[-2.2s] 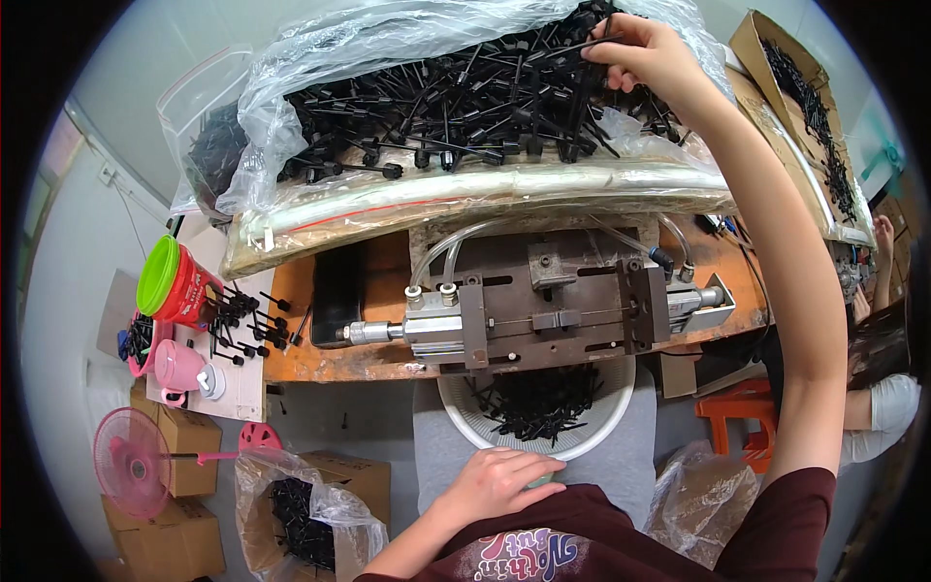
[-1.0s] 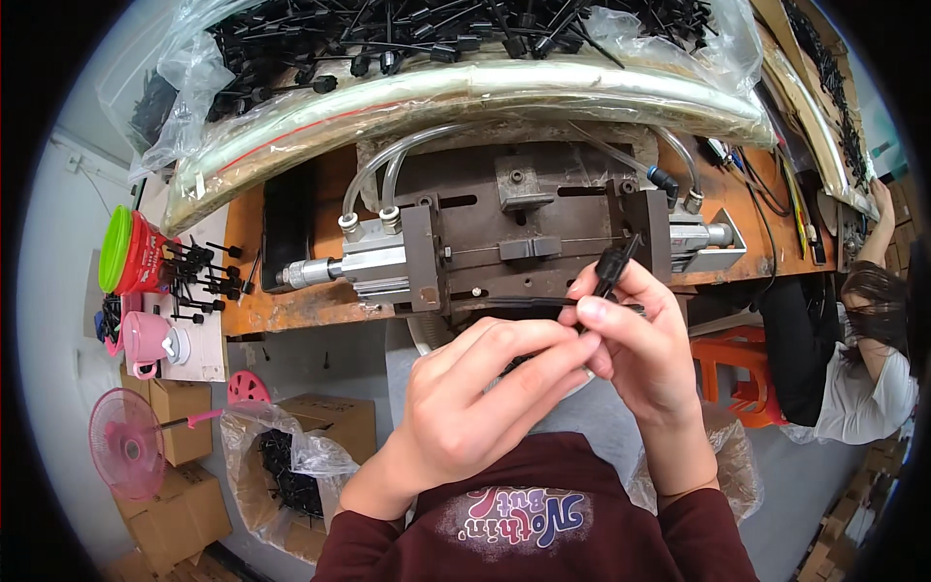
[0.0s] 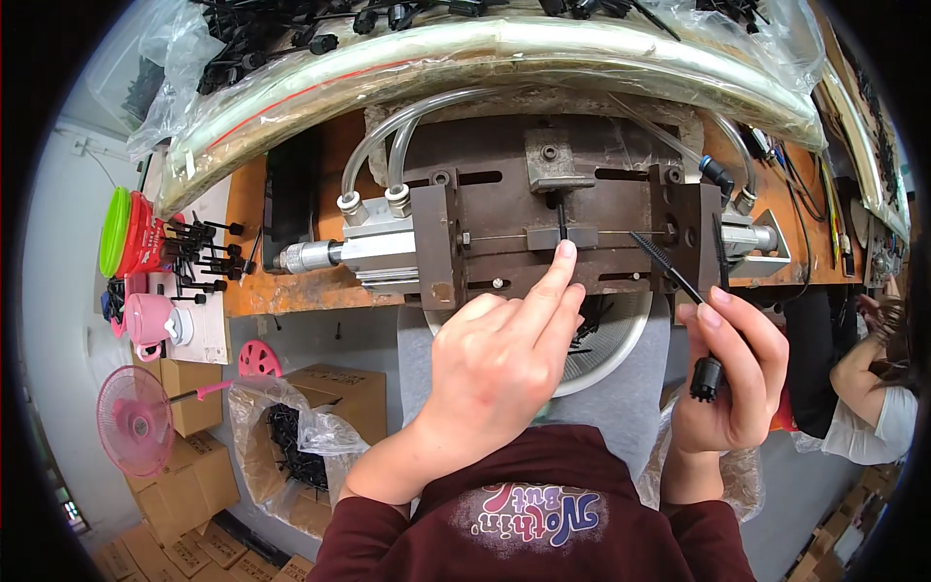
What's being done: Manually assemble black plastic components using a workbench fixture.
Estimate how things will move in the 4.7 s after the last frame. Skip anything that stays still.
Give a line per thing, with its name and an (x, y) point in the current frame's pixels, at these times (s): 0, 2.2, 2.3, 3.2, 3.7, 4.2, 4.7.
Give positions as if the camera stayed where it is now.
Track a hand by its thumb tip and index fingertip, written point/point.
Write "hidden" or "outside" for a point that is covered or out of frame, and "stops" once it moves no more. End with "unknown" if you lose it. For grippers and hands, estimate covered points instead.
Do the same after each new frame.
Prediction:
black plastic stem: hidden (711, 301) (710, 298) (558, 234) (566, 224) (566, 225) hidden
left hand: (564, 326)/(570, 294) (551, 326)/(569, 297) (550, 324)/(567, 296) (563, 340)/(563, 313) (569, 325)/(568, 299) (571, 332)/(568, 307) (580, 320)/(572, 252)
right hand: (682, 327)/(700, 307) (696, 328)/(729, 280) (699, 325)/(721, 276) outside outside outside unknown

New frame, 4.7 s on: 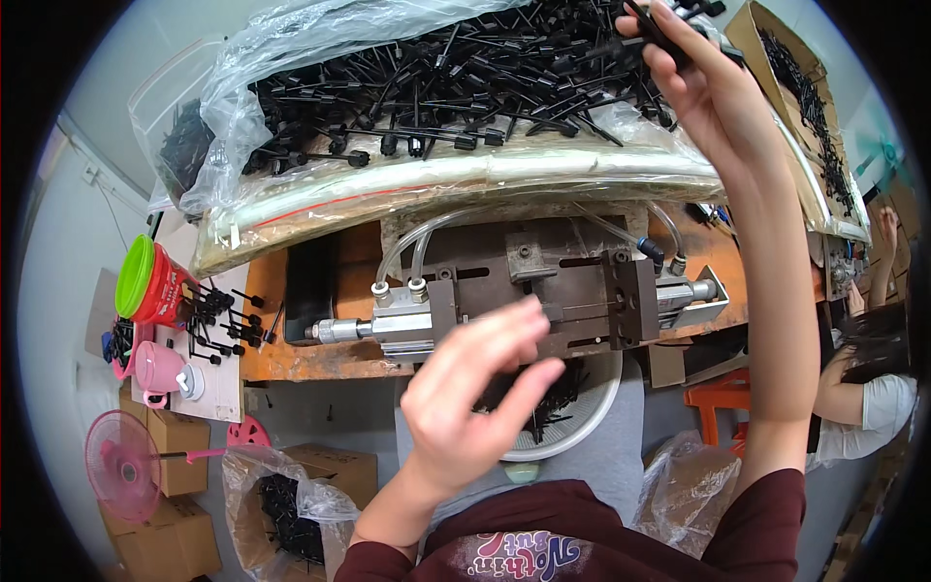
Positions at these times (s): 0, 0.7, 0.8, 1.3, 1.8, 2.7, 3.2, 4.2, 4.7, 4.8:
bunch of black plastic stems: (669, 32) (664, 311) (661, 323) (631, 379) (613, 389) (659, 345) (636, 358) (643, 410) (620, 400) (638, 390)
black plastic stem: hidden (522, 329) (524, 325) (535, 312) (538, 331) hidden hidden hidden hidden hidden
black plastic stem: hidden hidden hidden hidden (587, 361) (537, 330) hidden hidden hidden hidden
black plastic stem: hidden hidden hidden hidden hidden hidden (587, 335) (535, 330) hidden hidden
left hand: (549, 368)/(538, 320) (530, 412)/(529, 374) (535, 402)/(537, 368) (540, 382)/(541, 358) (574, 436)/(577, 401) (569, 414)/(575, 387) (569, 414)/(588, 386) (571, 425)/(577, 384) (577, 461)/(585, 419) (578, 461)/(587, 420)
right hand: (665, 21)/(636, 18) (673, 300)/(633, 288) (667, 319)/(630, 308) (614, 391)/(603, 376) (584, 415)/(581, 402) (649, 338)/(639, 324) (610, 357)/(599, 340) (619, 399)/(631, 383) (597, 391)/(608, 376) (604, 387)/(624, 371)

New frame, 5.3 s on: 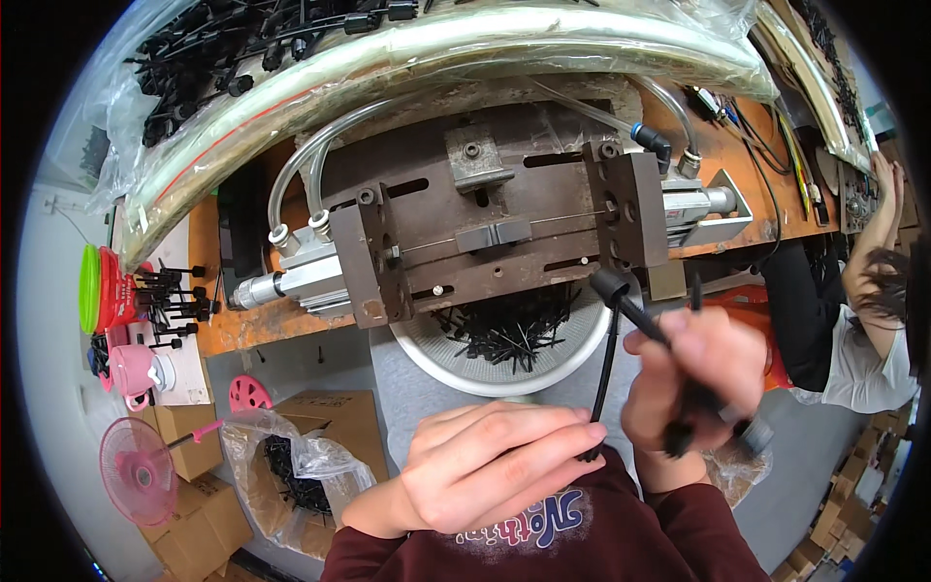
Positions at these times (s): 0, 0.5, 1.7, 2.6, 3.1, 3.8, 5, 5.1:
bunch of black plastic stems: (684, 371) (683, 309) (633, 361) (670, 341) (633, 343) (697, 330) hidden hidden
black plastic stem: (604, 381) (494, 250) (498, 262) hidden hidden hidden hidden hidden
black plastic stem: hidden hidden (601, 446) (496, 228) (497, 234) (497, 237) hidden hidden
black plastic stem: hidden hidden hidden hidden hidden hidden (534, 274) (511, 279)
black plastic stem: hidden hidden hidden hidden hidden hidden (618, 359) (637, 353)
left hand: (583, 462)/(591, 432) (519, 348)/(516, 316) (596, 485)/(592, 417) (519, 315)/(511, 287) (527, 345)/(534, 307) (523, 325)/(519, 298) (542, 376)/(544, 332) (528, 356)/(529, 316)
right hand: (627, 349)/(663, 332) (635, 300)/(685, 287) (607, 355)/(608, 333) (681, 334)/(679, 312) (641, 326)/(637, 288) (682, 333)/(716, 280) (563, 357)/(605, 317) (558, 391)/(630, 308)

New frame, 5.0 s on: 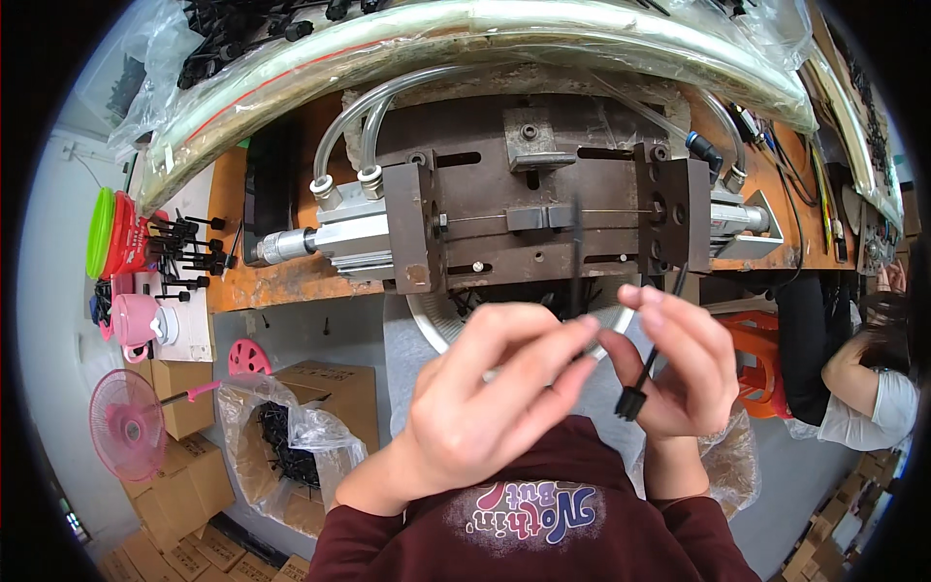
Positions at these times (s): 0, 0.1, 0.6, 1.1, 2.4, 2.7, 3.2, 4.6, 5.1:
black plastic stem: (577, 262) (552, 265) (542, 213) (546, 246) hidden hidden hidden hidden hidden
black plastic stem: (652, 356) (673, 352) (648, 315) (587, 259) hidden hidden hidden hidden hidden
left hand: (572, 368)/(584, 321) (558, 346)/(567, 304) (545, 308)/(548, 277) (535, 359)/(540, 334) outside unknown
right hand: (596, 349)/(645, 313) (589, 384)/(673, 306) (593, 381)/(636, 352) (588, 324)/(593, 303) (526, 390)/(525, 381) (515, 376)/(504, 360) (508, 388)/(504, 364) outside outside

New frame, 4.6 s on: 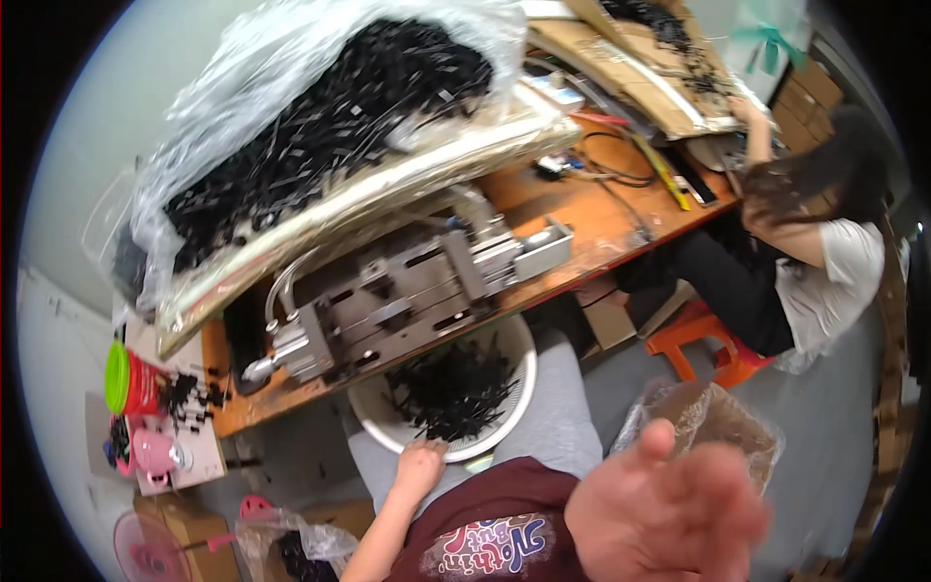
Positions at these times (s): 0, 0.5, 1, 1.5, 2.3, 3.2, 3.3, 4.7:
bunch of black plastic stems: hidden hidden hidden hidden (376, 144) (406, 110) (403, 120) (484, 328)
left hand: (440, 463)/(439, 451) (469, 464)/(448, 448) (470, 464)/(461, 446) (462, 446)/(458, 426) (467, 453)/(467, 431) (421, 411)/(403, 377) (409, 400)/(391, 366) (418, 366)/(407, 347)
right hand: (590, 541)/(571, 505) (500, 525)/(487, 511) (459, 458)/(433, 442) (385, 151)/(371, 116) (369, 159)/(374, 131) (379, 122)/(409, 122) (377, 133)/(408, 133) (454, 339)/(456, 358)

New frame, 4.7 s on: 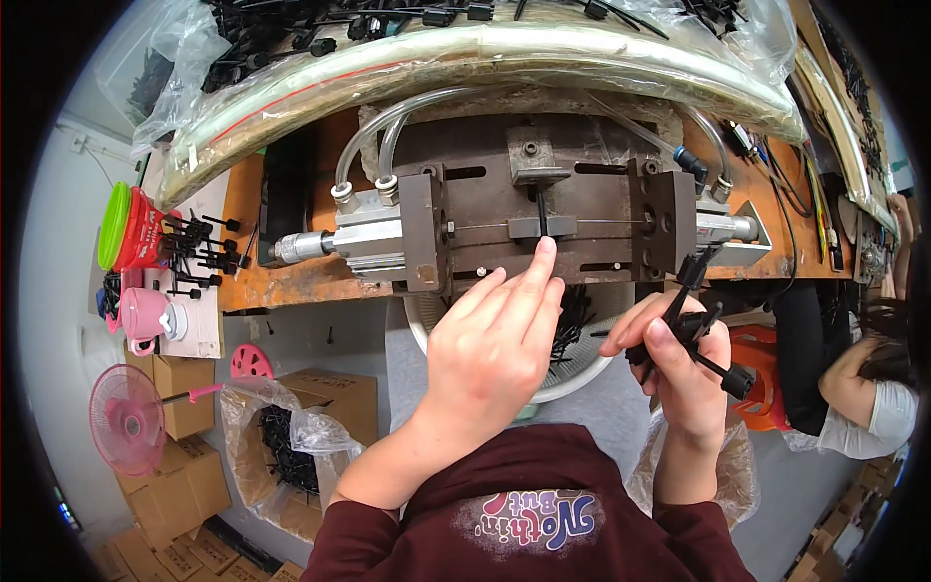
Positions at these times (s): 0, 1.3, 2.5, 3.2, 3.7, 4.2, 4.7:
bunch of black plastic stems: (687, 327) (646, 328) (624, 375) (657, 356) (586, 366) (628, 355) (679, 375)
left hand: (551, 313)/(552, 286) (554, 386)/(575, 371) (524, 314)/(532, 285) (545, 311)/(547, 280) (627, 372)/(642, 331) (644, 318)/(643, 354) (695, 347)/(688, 370)
right hand: (644, 322)/(625, 341) (627, 329)/(600, 331) (597, 366)/(587, 376) (620, 349)/(614, 374) (581, 385)/(589, 355) (634, 417)/(642, 373) (656, 427)/(686, 402)

